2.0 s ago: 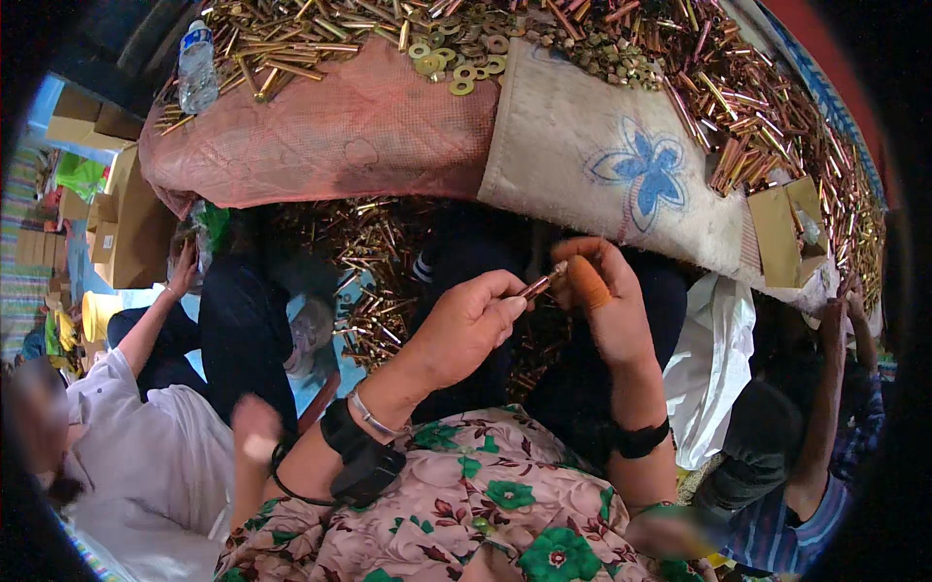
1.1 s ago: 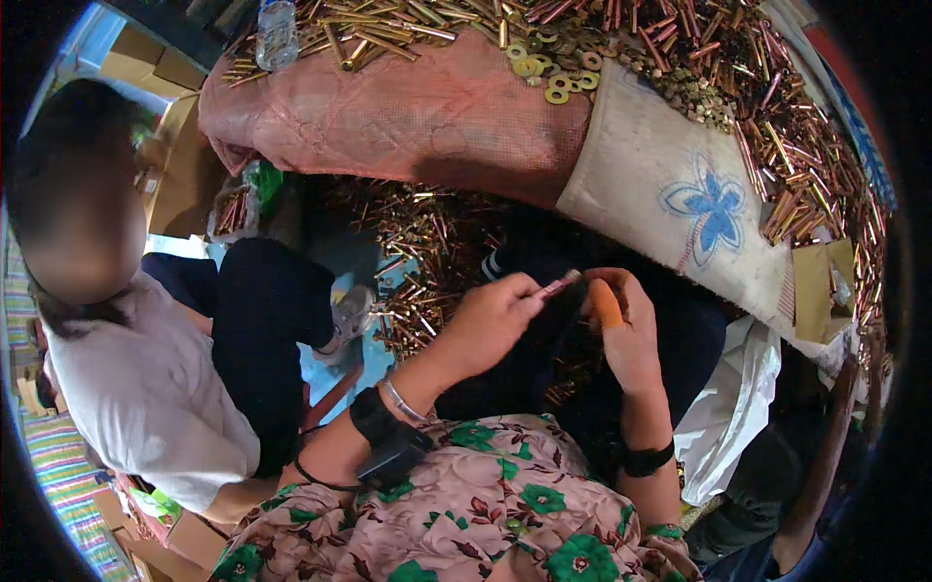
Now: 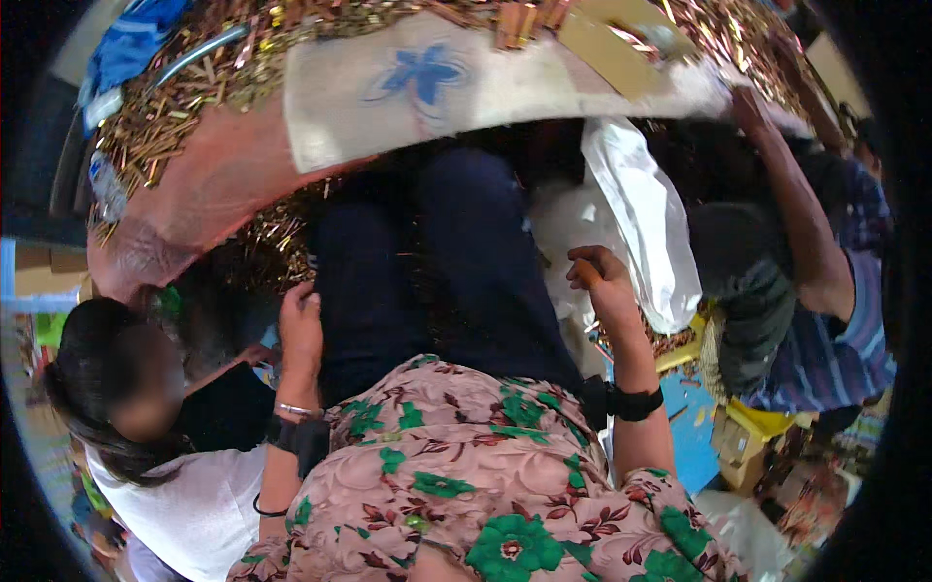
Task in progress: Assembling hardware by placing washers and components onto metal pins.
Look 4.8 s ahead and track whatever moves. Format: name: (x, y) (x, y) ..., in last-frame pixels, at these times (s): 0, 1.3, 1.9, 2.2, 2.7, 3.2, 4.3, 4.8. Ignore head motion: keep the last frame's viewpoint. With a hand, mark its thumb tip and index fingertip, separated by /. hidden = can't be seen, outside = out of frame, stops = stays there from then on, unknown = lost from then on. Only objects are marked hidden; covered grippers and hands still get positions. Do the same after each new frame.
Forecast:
left hand: (315, 295)/(310, 283) (308, 298)/(303, 286) (317, 294)/(312, 281) (335, 287)/(333, 279) (326, 278)/(319, 265) (233, 197)/(220, 187) (203, 161)/(196, 149) (213, 150)/(206, 137)
right hand: (580, 261)/(575, 254) (593, 275)/(601, 257) (570, 278)/(566, 266) (577, 257)/(571, 246) (575, 245)/(572, 225) (537, 268)/(531, 235) (443, 339)/(444, 331) (665, 340)/(652, 335)

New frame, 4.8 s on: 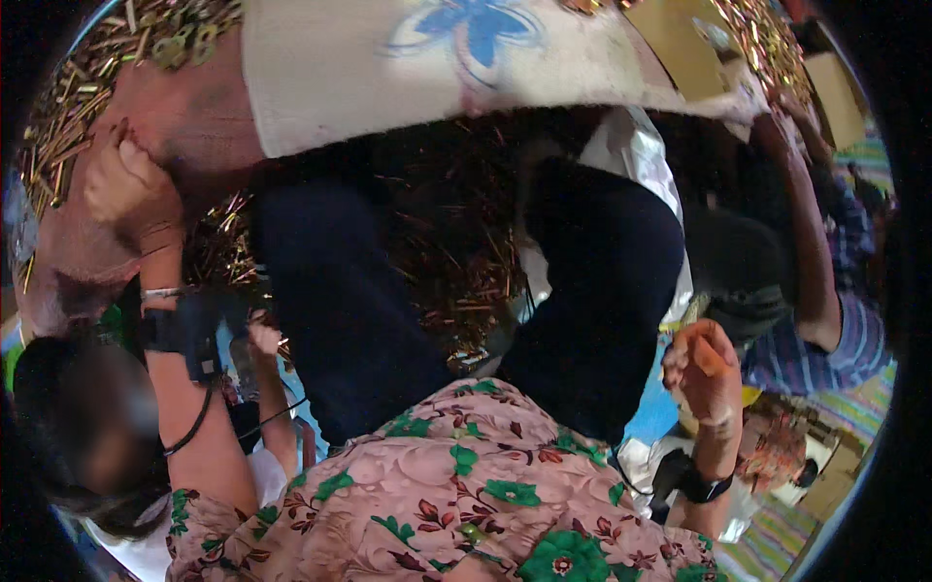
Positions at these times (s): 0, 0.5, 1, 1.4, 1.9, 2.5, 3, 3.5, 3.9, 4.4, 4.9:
left hand: (139, 133)/(130, 115) (132, 137)/(124, 119) (134, 137)/(123, 119) (141, 133)/(128, 117) (142, 136)/(131, 119) (129, 154)/(113, 133) (121, 167)/(108, 144) (151, 172)/(134, 156) (149, 152)/(134, 137) (189, 108)/(174, 96) (302, 51)/(295, 27)
right hand: (679, 348)/(665, 340) (593, 435)/(586, 420) (585, 479)/(580, 463) (587, 450)/(588, 436) (628, 493)/(632, 493) (587, 379)/(587, 369) (596, 385)/(595, 378) (581, 362)/(581, 355) (608, 366)/(608, 357) (558, 115)/(556, 103) outside

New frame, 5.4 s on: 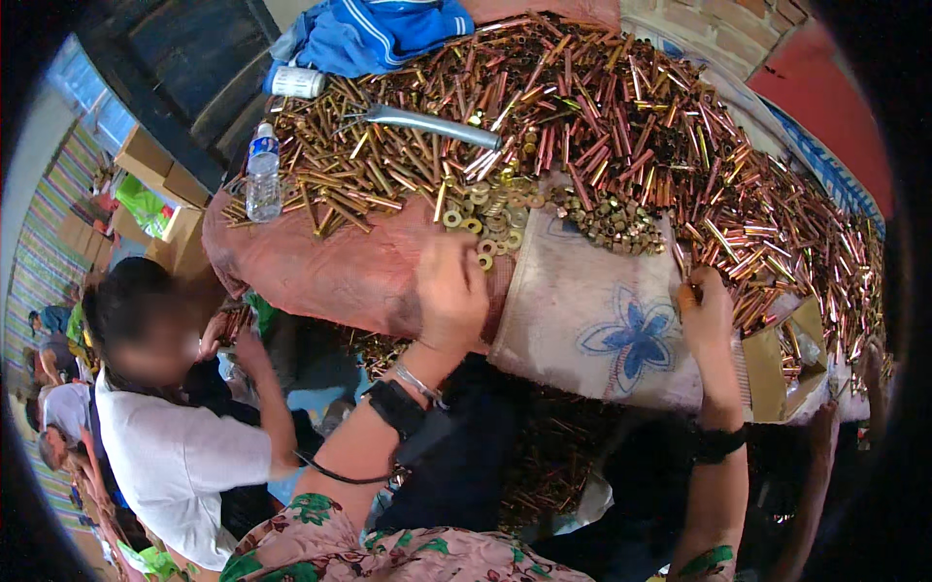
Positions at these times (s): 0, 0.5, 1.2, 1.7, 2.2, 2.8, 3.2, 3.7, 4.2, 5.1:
brass threaded pin: hidden (426, 200) (431, 216) (476, 237) (521, 260) (580, 309) (605, 336) (601, 331) (606, 330) (616, 347)
flat brass washer: hidden hidden hidden hidden (539, 272) (602, 328) (616, 318) (587, 356) hidden hidden
copper sleeve tube: (680, 262) (683, 303) (679, 300) (680, 283) (682, 298) (682, 298) (682, 298) (682, 298) (679, 293) (675, 299)
left hand: (473, 253)/(470, 239) (422, 214)/(416, 209) (449, 226)/(445, 224) (490, 267)/(480, 248) (537, 282)/(531, 277) (590, 337)/(595, 331) (601, 355)/(612, 360) (591, 327)/(598, 332) (597, 351)/(596, 361) (599, 370)/(599, 361)
right hand: (680, 288)/(692, 278) (677, 310)/(681, 308) (675, 306)/(682, 298) (680, 296)/(696, 279) (642, 312)/(649, 295) (618, 329)/(619, 323) (630, 328)/(632, 322) (614, 356)/(620, 346) (676, 313)/(689, 308) (668, 323)/(668, 301)

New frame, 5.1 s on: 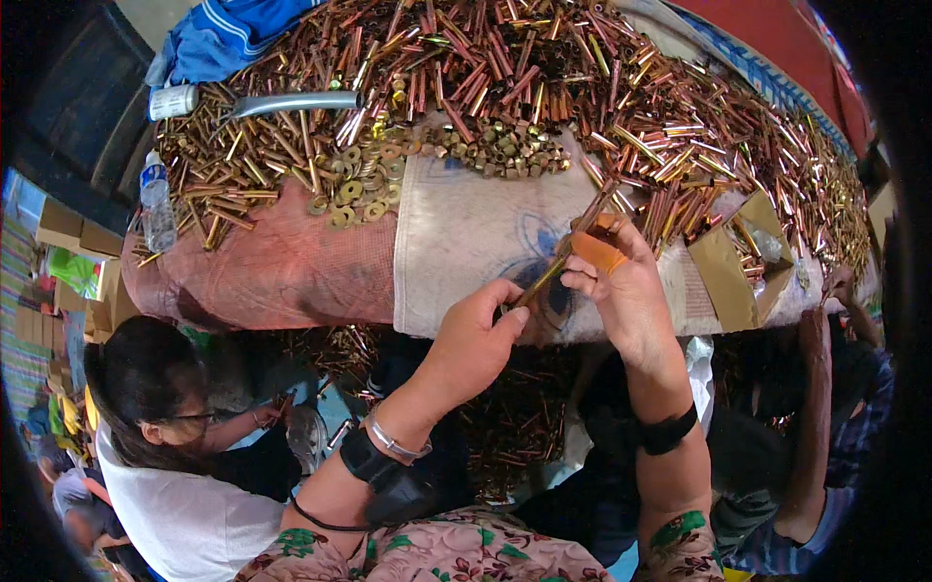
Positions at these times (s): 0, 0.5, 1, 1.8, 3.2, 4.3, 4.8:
brass threaded pin: (537, 284) (526, 283) (474, 226) (488, 173) (469, 222) (531, 339) (533, 342)
copper sleeve tube: (591, 215) (576, 213) (478, 201) (490, 149) (470, 201) (535, 335) (537, 340)
copper sleeve tube: hidden hidden hidden (525, 197) (500, 154) stops
left hand: (523, 313)/(522, 303) (509, 309)/(502, 298) (498, 233)/(497, 223) (484, 210)/(494, 182) (493, 227)/(495, 221) (517, 360)/(523, 349) (522, 361)/(517, 361)
right hand: (592, 245)/(586, 221) (577, 247)/(570, 227) (540, 236)/(545, 218) (512, 212)/(510, 178) (556, 219)/(559, 206) (562, 322)/(559, 302) (563, 322)/(561, 307)

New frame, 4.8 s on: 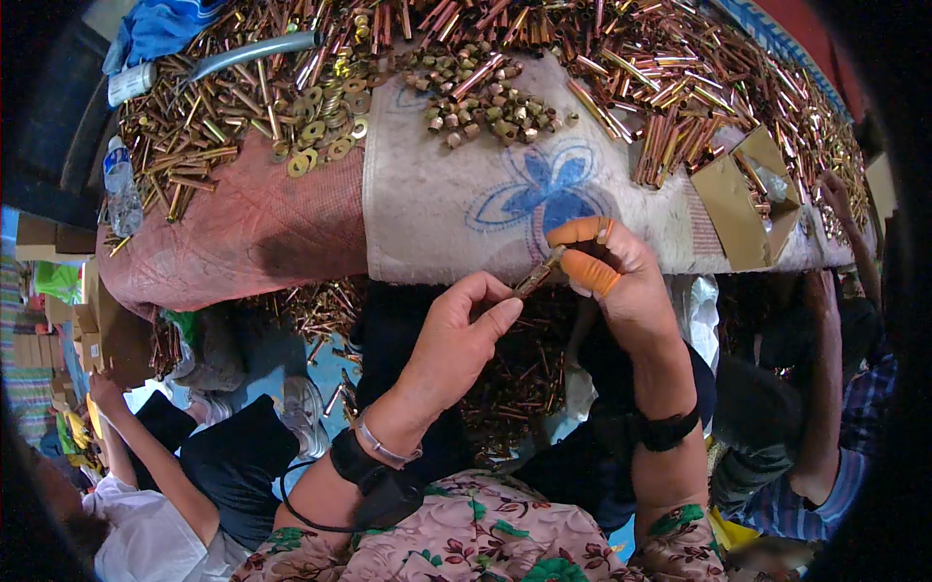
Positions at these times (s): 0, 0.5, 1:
right hand: (563, 257)/(559, 240) (555, 253)/(563, 258) (553, 264)/(561, 264)

